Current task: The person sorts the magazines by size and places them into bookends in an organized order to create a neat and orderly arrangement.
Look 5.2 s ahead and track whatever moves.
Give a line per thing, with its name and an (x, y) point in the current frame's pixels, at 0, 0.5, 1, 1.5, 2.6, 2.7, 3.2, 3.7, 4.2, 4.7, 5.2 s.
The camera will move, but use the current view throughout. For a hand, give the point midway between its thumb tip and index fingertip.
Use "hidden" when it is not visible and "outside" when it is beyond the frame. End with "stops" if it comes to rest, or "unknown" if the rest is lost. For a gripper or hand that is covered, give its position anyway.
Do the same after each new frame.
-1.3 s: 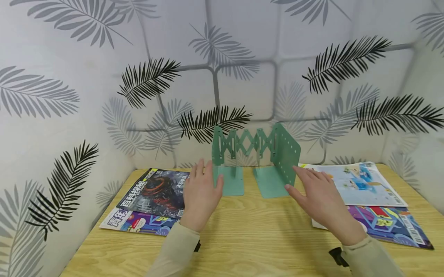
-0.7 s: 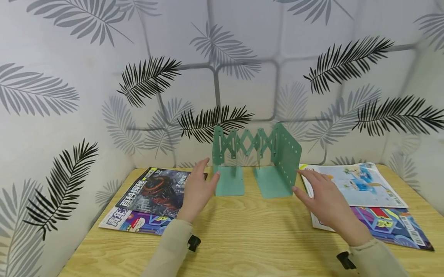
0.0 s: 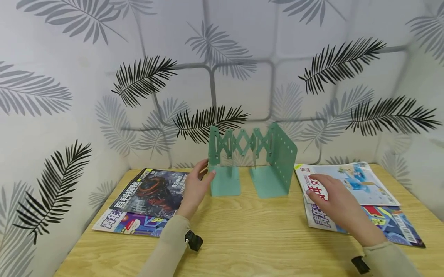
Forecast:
right hand: (302, 180) (307, 182) (312, 181) (319, 183) (321, 196) (320, 195) (319, 193) (320, 192) (319, 194) (321, 192) (322, 192)

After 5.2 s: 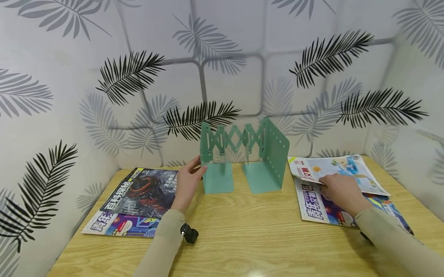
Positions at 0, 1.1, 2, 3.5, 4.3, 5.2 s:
magazine with pale blue front and dark brown back cover: (336, 172) (337, 170) (326, 152) (332, 151) (332, 153) (337, 154)
right hand: (314, 185) (319, 173) (331, 163) (341, 165) stops

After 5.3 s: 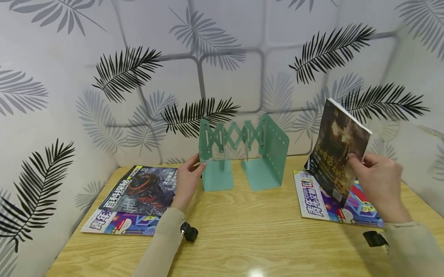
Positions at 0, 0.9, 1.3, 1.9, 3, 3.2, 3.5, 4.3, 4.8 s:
magazine with pale blue front and dark brown back cover: (338, 152) (335, 156) (335, 159) (336, 164) (332, 174) (329, 175) (325, 176) (310, 171) (301, 167)
right hand: (343, 162) (340, 163) (341, 165) (343, 172) (339, 183) (338, 184) (335, 186) (319, 180) (310, 174)

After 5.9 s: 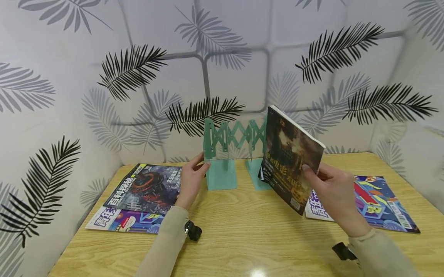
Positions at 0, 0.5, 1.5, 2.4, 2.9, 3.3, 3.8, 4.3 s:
magazine with pale blue front and dark brown back cover: (290, 159) (284, 158) (282, 157) (277, 153) (273, 152) (271, 151) (268, 150) (265, 148)
right hand: (298, 164) (292, 163) (290, 161) (284, 158) (279, 157) (276, 157) (274, 156) (269, 152)

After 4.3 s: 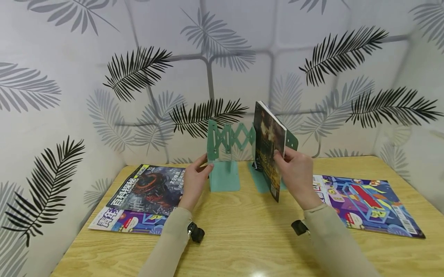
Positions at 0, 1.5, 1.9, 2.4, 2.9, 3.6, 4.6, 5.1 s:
right hand: (272, 153) (262, 150) stops

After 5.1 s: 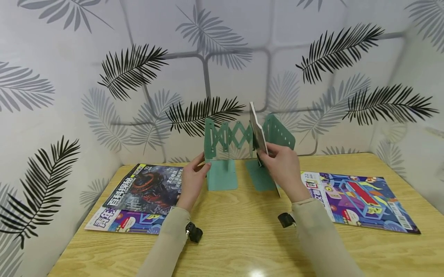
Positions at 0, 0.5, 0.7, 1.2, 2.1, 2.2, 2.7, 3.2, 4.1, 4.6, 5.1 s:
right hand: (257, 147) (255, 149) (254, 148) (257, 151) (272, 171) (274, 172) (286, 178) (299, 186) (315, 198) (319, 201) (319, 205)

